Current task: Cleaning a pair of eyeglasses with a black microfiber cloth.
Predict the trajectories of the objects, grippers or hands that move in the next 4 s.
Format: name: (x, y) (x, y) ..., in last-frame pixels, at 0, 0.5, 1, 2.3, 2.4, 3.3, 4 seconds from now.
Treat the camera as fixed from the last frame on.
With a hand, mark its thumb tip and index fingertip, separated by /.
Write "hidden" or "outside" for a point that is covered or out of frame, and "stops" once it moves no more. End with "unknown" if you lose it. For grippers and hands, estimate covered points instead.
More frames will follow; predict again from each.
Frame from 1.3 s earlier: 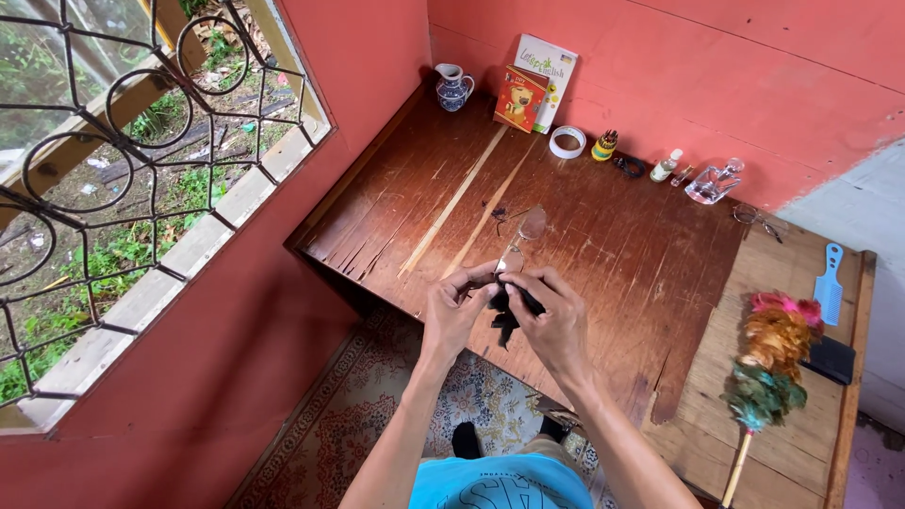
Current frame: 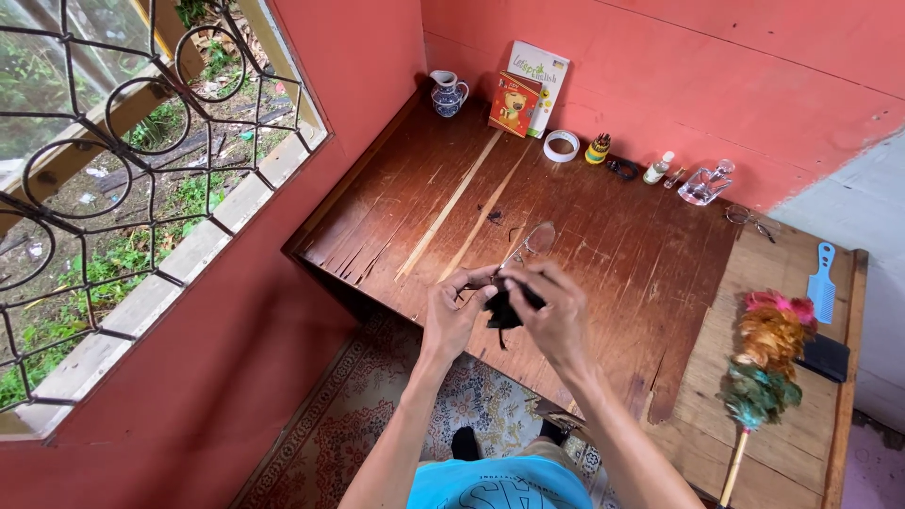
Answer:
thin-framed eyeglasses: (522, 254) (504, 235) (513, 240) (518, 237) (518, 241) (520, 249) (545, 273)
black microfiber cloth: (509, 304) (504, 304) (510, 303) (515, 299) (515, 299) (503, 303) (563, 304)
left hand: (494, 290)/(497, 267) (480, 277)/(479, 255) (488, 284)/(488, 261) (489, 282)/(486, 260) (488, 283)/(488, 261) (494, 287)/(497, 266) (499, 298)/(507, 283)
right hand: (509, 285)/(505, 270) (503, 290)/(500, 277) (502, 287)/(498, 279) (510, 284)/(508, 273) (515, 283)/(515, 272) (511, 280)/(509, 266) (593, 257)/(591, 258)

